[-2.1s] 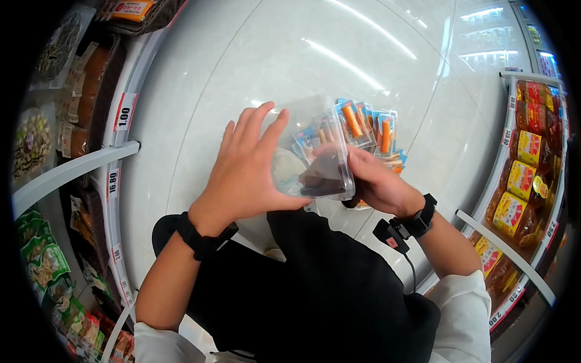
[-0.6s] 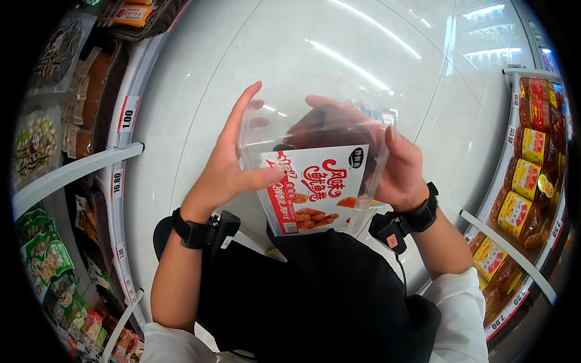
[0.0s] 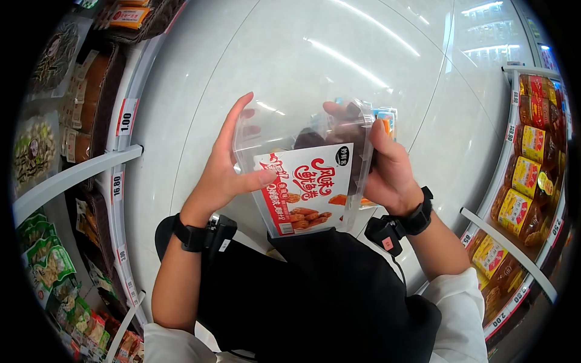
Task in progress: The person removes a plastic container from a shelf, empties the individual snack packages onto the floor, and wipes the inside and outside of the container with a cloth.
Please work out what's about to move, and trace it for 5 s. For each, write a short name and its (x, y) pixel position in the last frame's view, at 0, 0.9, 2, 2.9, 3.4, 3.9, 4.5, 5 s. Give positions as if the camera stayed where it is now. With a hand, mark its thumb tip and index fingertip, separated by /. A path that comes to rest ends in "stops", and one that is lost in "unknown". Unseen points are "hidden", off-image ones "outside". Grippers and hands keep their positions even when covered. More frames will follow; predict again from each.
clear plastic container with label: (304, 163) (294, 162) (312, 155) (305, 161) (308, 140) (307, 157) (304, 168) (305, 169)
brown cloth: (334, 136) (325, 134) (369, 175) (359, 202) (342, 172) (330, 169) (346, 173) (350, 172)
left hand: (276, 172)/(248, 93) (271, 176)/(243, 97) (272, 134)/(265, 76) (270, 142)/(242, 112) (290, 198)/(280, 123) (277, 218)/(294, 142) (279, 232)/(293, 150) unknown
right hand: (377, 116)/(329, 104) (368, 106)/(308, 109) (370, 124)/(313, 132) (337, 188)/(330, 178) (345, 123)/(330, 127) (379, 105)/(324, 113) (374, 132)/(340, 132) (366, 140)/(334, 115)

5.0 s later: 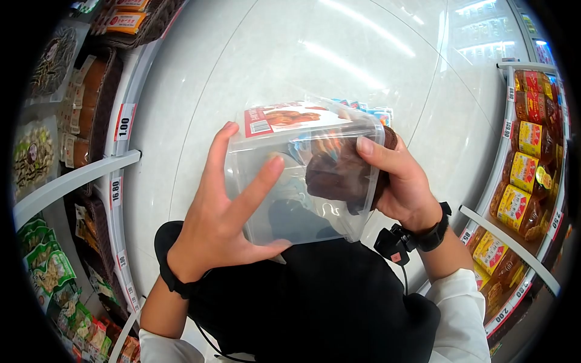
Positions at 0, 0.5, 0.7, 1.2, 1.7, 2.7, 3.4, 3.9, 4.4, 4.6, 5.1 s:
clear plastic container with label: (302, 169) (289, 178) (287, 175) (284, 176) (285, 177) (287, 180) (288, 186) (294, 183) (290, 187) stops
brown cloth: (347, 171) (365, 128) (330, 146) (316, 154) (307, 155) (303, 145) (268, 137) (346, 101) (327, 99) (326, 100) (333, 110)
right hand: (362, 138)/(330, 115) (355, 140)/(351, 130) (323, 145)/(330, 136) (315, 163)/(313, 145) (316, 163)/(312, 152) (311, 152)/(310, 146) (290, 145)/(276, 143) (301, 157)/(283, 153) (282, 157)/(271, 155) (277, 157)/(266, 154) (285, 166)/(265, 162)

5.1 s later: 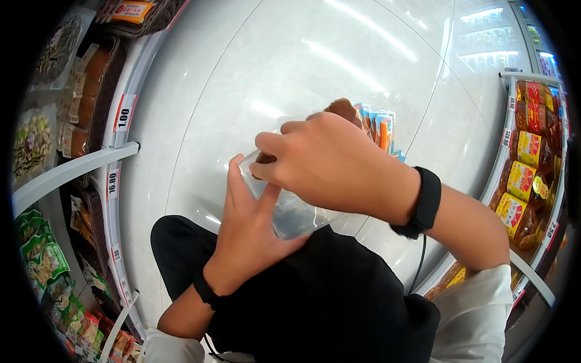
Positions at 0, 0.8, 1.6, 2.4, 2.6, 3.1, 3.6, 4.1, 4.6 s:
clear plastic container with label: (294, 186) (294, 186) (296, 184) (296, 184) (297, 178) (305, 176) (306, 165) (313, 162) (315, 161)
brown cloth: (341, 111) (346, 111) (351, 105) (348, 125) (354, 114) (273, 141) (326, 192) (326, 178) (355, 210)
left hand: (302, 232)/(285, 165) (301, 227)/(284, 163) (305, 230)/(285, 160) (302, 232)/(287, 164) (304, 224)/(287, 158) (307, 227)/(292, 154) (304, 220)/(280, 137) (313, 208)/(288, 134) (317, 210)/(292, 133)
right hand: (291, 165)/(271, 159) (294, 157)/(272, 150) (289, 149)/(275, 144) (301, 176)/(276, 167) (298, 158)/(285, 147) (315, 157)/(282, 149) (366, 214)/(335, 194) (360, 209)/(331, 179) (372, 214)/(348, 182)

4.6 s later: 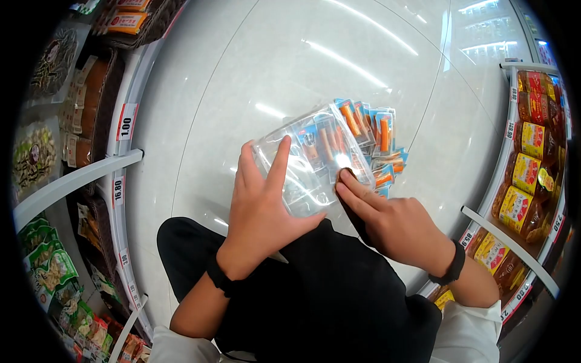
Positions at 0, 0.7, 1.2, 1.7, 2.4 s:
clear plastic container with label: (311, 162) (311, 161) (305, 160) (298, 163) (294, 174)
brown cloth: (354, 211) (358, 200) (345, 178) (326, 201) (335, 142)
left hand: (316, 211)/(287, 136) (316, 209)/(291, 138) (314, 209)/(287, 138) (303, 216)/(275, 140) (288, 230)/(263, 146)
right hand: (371, 214)/(346, 183) (375, 200)/(355, 168) (343, 155)/(327, 129) (345, 206)/(322, 171) (348, 121)/(320, 118)

